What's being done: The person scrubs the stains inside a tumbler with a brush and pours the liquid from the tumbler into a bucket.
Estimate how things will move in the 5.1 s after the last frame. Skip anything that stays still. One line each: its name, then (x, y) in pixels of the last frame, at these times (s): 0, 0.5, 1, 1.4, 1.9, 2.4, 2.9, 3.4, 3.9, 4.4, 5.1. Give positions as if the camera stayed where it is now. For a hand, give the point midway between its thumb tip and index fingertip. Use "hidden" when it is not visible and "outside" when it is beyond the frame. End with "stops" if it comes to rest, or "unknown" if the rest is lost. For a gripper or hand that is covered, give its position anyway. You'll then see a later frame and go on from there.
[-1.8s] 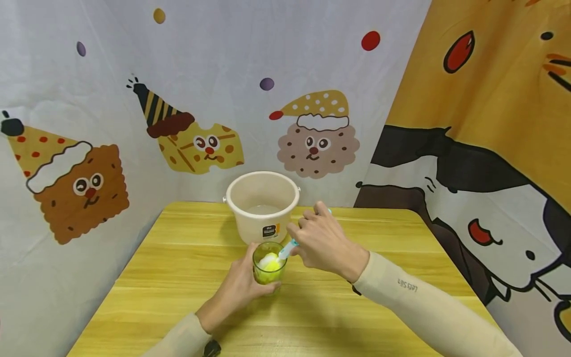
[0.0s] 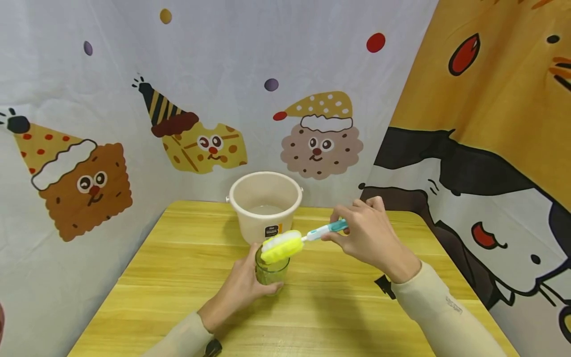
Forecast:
yellow sponge brush with teal handle: (303, 239) (317, 233) (327, 232) (328, 233) (328, 234) (329, 235) (337, 236) (343, 235) (346, 234) (347, 235) (348, 239)
right hand: (331, 235) (338, 238) (343, 245) (345, 246) (349, 248) (353, 251) (359, 253) (366, 255) (370, 255) (372, 255) (369, 261)

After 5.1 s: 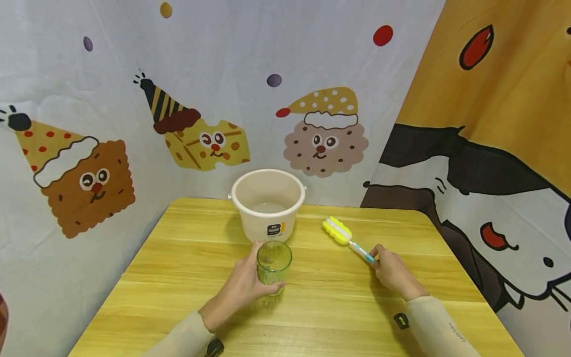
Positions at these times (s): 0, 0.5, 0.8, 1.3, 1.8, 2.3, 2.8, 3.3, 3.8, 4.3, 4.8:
yellow sponge brush with teal handle: (350, 242) (351, 244) (351, 244) (340, 236) (340, 236) (340, 236) (340, 236) hidden hidden hidden hidden
right hand: (373, 261) (369, 264) (367, 262) (356, 242) (335, 227) (328, 218) (322, 213) (315, 206) (309, 198) (302, 195) (297, 189)

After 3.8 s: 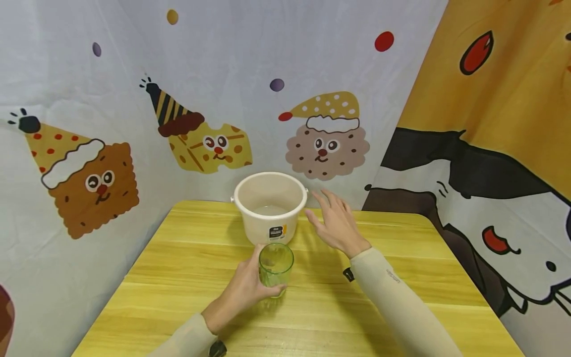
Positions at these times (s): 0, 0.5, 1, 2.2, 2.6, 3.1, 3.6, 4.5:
green translucent tumbler: (276, 270) (275, 270) (275, 270) (276, 270) (276, 269) (273, 262) (263, 249) (248, 213)
left hand: (280, 269) (281, 269) (281, 268) (280, 268) (282, 267) (278, 259) (269, 245) (254, 208)
right hand: (311, 201) (304, 198) (299, 192) unknown

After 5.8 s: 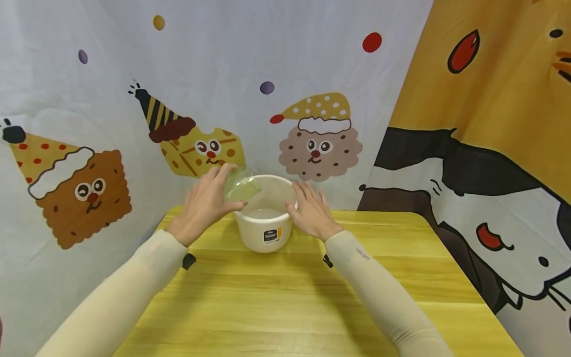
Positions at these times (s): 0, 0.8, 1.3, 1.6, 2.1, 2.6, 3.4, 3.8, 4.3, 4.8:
green translucent tumbler: (237, 187) (244, 181) (248, 180) (252, 181) (256, 181) (256, 183) (247, 184) (243, 188) (240, 200) (244, 224)
left hand: (243, 185) (251, 179) (253, 176) (252, 170) (255, 171) (256, 173) (253, 182) (248, 183) (244, 187) (249, 211)

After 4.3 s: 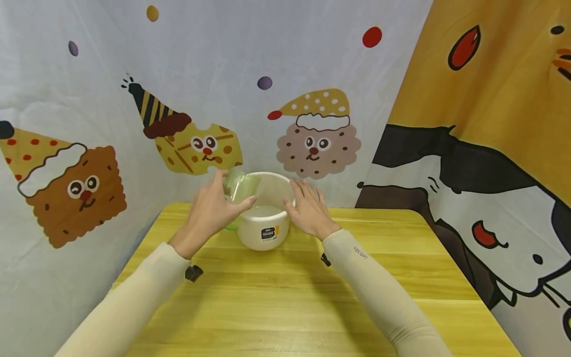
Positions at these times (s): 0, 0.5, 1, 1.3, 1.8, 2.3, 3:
green translucent tumbler: (237, 197) (241, 223) (251, 248) (251, 254) (254, 262) stops
left hand: (242, 184) (247, 209) (255, 235) (256, 243) (260, 253) (259, 258) (256, 261)

